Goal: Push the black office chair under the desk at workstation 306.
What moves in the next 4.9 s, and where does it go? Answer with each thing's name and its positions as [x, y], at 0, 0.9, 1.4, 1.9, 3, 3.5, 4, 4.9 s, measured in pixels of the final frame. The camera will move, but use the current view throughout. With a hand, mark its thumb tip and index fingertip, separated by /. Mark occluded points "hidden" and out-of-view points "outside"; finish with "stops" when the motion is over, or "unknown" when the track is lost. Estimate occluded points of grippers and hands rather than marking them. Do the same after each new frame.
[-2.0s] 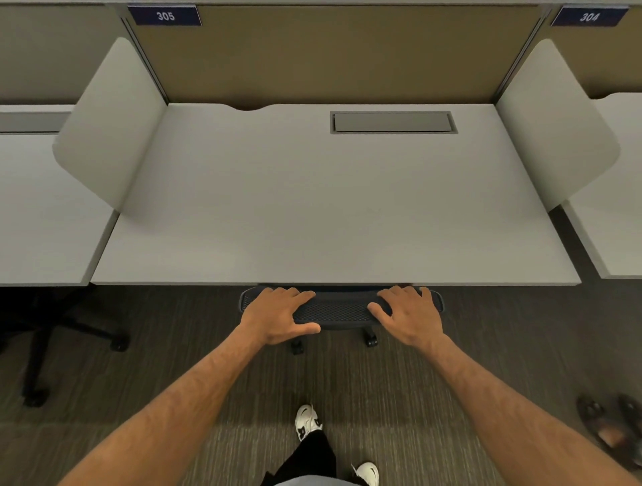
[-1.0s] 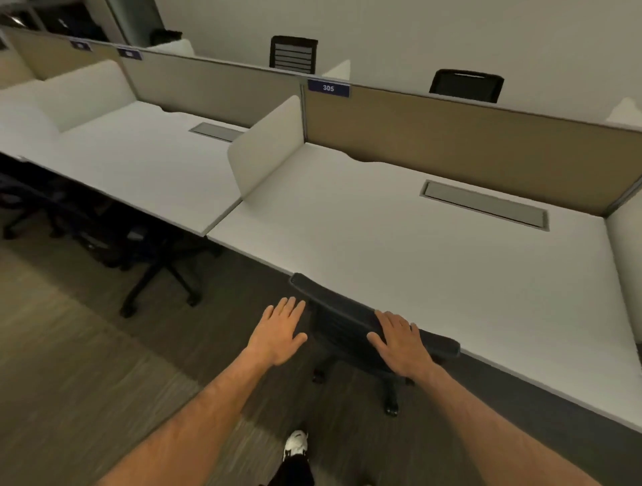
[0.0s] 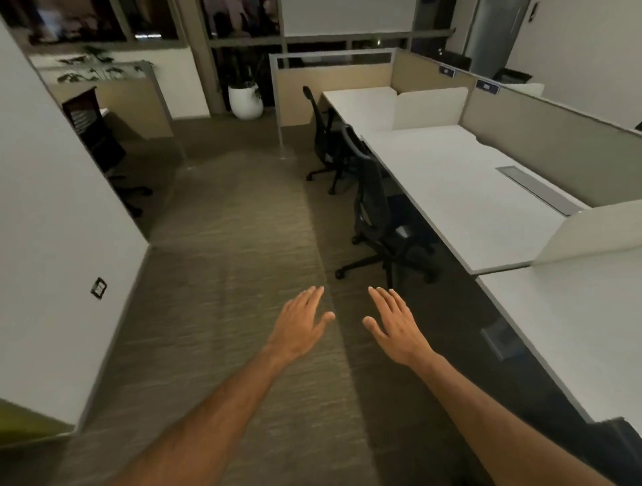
black office chair with grey trim: [386, 220] [386, 220] [386, 220] [386, 220] [386, 220] [376, 219] [373, 208] [380, 190]
left hand: [334, 311]/[319, 287] [245, 205]/[235, 200] [243, 174]/[236, 171] [263, 143]/[262, 141] [352, 125]/[361, 124] [353, 132]/[362, 137] [354, 130]/[363, 138] [369, 129]/[376, 134]
right hand: [366, 317]/[373, 287] [259, 209]/[263, 197] [252, 172]/[256, 165] [271, 140]/[279, 135] [356, 129]/[371, 131] [355, 139]/[368, 146] [360, 144]/[371, 152] [379, 144]/[388, 153]

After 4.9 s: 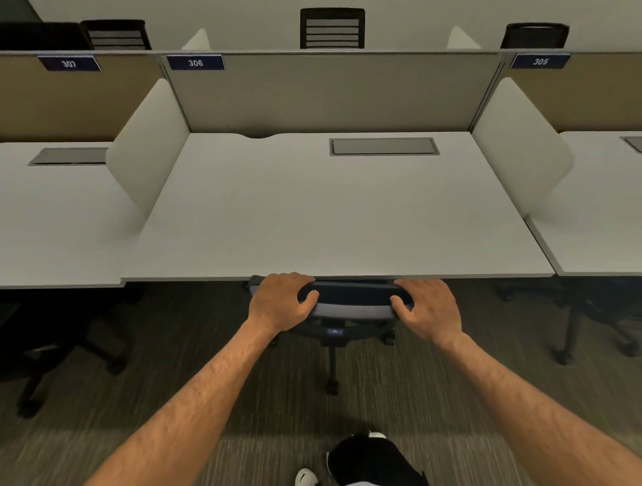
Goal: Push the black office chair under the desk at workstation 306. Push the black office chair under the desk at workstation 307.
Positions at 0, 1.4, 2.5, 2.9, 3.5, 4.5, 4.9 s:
black office chair with grey trim: [336, 313] [361, 296] [288, 400] hidden hidden hidden hidden
left hand: [317, 290]/[312, 279] [320, 271]/[313, 262] outside outside outside outside outside
right hand: [394, 295]/[400, 284] [402, 273]/[402, 265] outside outside outside outside outside

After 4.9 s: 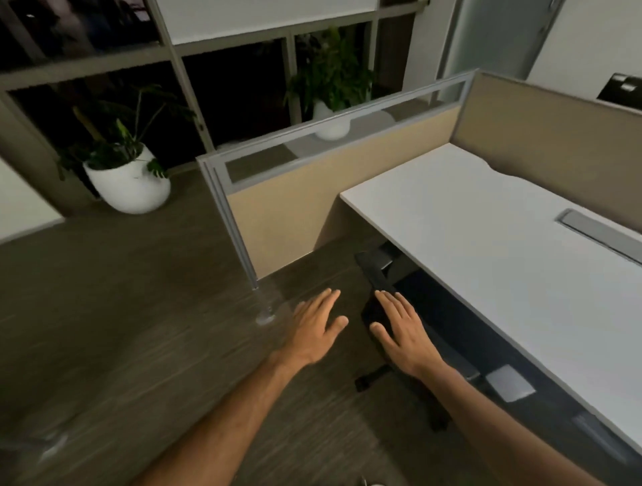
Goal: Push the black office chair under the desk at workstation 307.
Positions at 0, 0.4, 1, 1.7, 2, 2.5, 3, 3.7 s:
black mesh-back office chair: [426, 336] [426, 336] [429, 342] [423, 352] [419, 354] [427, 354] [435, 347] [442, 355]
left hand: [346, 314]/[338, 288] [394, 269]/[396, 251] [400, 279]/[409, 272] [406, 285]/[410, 287] [409, 286]/[410, 287] [424, 280]/[424, 282] [445, 274]/[443, 276] [458, 279]/[455, 277]
right hand: [374, 322]/[379, 292] [412, 286]/[425, 266] [427, 313]/[447, 311] [438, 322]/[451, 330] [443, 319]/[454, 333] [459, 314]/[468, 330] [480, 306]/[487, 324] [500, 304]/[506, 323]

